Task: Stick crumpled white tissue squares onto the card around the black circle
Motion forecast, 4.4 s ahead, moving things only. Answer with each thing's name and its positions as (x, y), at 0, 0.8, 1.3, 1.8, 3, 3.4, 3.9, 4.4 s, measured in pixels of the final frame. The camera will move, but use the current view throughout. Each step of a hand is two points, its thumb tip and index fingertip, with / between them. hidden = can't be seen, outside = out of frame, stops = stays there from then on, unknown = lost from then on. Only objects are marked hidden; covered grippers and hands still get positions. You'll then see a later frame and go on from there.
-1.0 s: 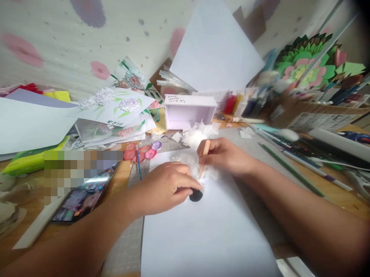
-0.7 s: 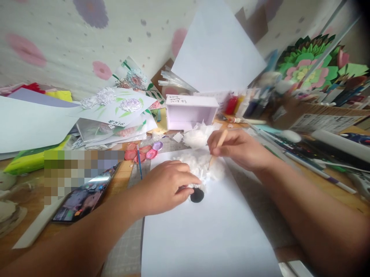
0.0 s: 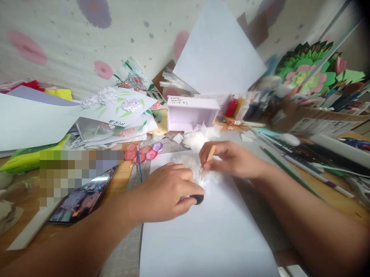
wooden-handled craft awl: (209, 159) (238, 128) (221, 134) (228, 122) (206, 176) (205, 178) (207, 170) (206, 172)
white tissue square: hidden hidden (206, 133) (214, 131) (198, 195) (199, 195) (202, 192) (203, 192)
left hand: (192, 198)/(201, 199) (190, 197)/(201, 197) (189, 195)/(199, 195) (189, 194)/(199, 196) (189, 189)/(190, 195) (189, 193)/(190, 195) (196, 194)/(195, 194) (195, 191)/(194, 194)
right hand: (204, 169)/(209, 170) (233, 133)/(236, 136) (210, 135)/(212, 139) (221, 128)/(223, 131) (203, 190)/(205, 192) (202, 189)/(205, 192) (202, 183)/(207, 185) (204, 183)/(209, 186)

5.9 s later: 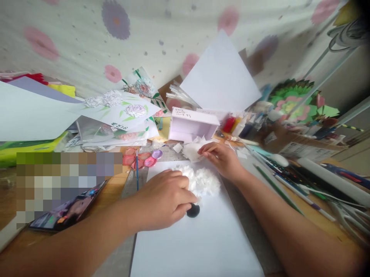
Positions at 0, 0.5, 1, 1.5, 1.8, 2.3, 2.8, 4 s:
wooden-handled craft awl: (210, 151) (215, 149) (207, 195) (213, 186) (210, 193) (204, 191) (213, 188) (207, 158)
white tissue square: (198, 154) (203, 154) (197, 206) (200, 205) (198, 207) (195, 203) (198, 204) (198, 204)
left hand: (187, 202)/(197, 207) (188, 201)/(194, 206) (185, 200)/(191, 206) (185, 200)/(193, 204) (185, 200)/(191, 205) (185, 199)/(185, 207) (186, 200)/(194, 205) (186, 204)/(193, 208)
right hand: (204, 154)/(206, 158) (209, 149)/(208, 153) (207, 207)/(209, 211) (210, 199)/(212, 200) (206, 204)/(206, 206) (199, 206)/(203, 208) (209, 203)/(213, 204) (201, 159)/(201, 162)

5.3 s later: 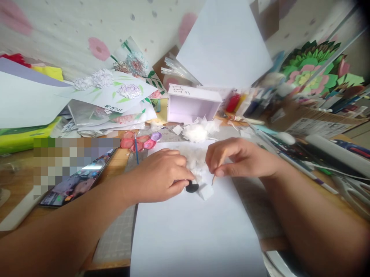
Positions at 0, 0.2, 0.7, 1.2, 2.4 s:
wooden-handled craft awl: (219, 165) (217, 172) (213, 180) (213, 170) (203, 170)
white tissue square: (205, 192) (205, 192) (203, 193) (203, 186) (193, 178)
left hand: (184, 180)/(195, 183) (183, 179)/(192, 184) (184, 179)/(192, 184) (182, 179)/(189, 185) (184, 175)/(186, 181)
right hand: (215, 179)/(218, 180) (217, 188)/(221, 189) (213, 198)/(215, 198) (210, 184)/(213, 185) (200, 182)/(203, 184)

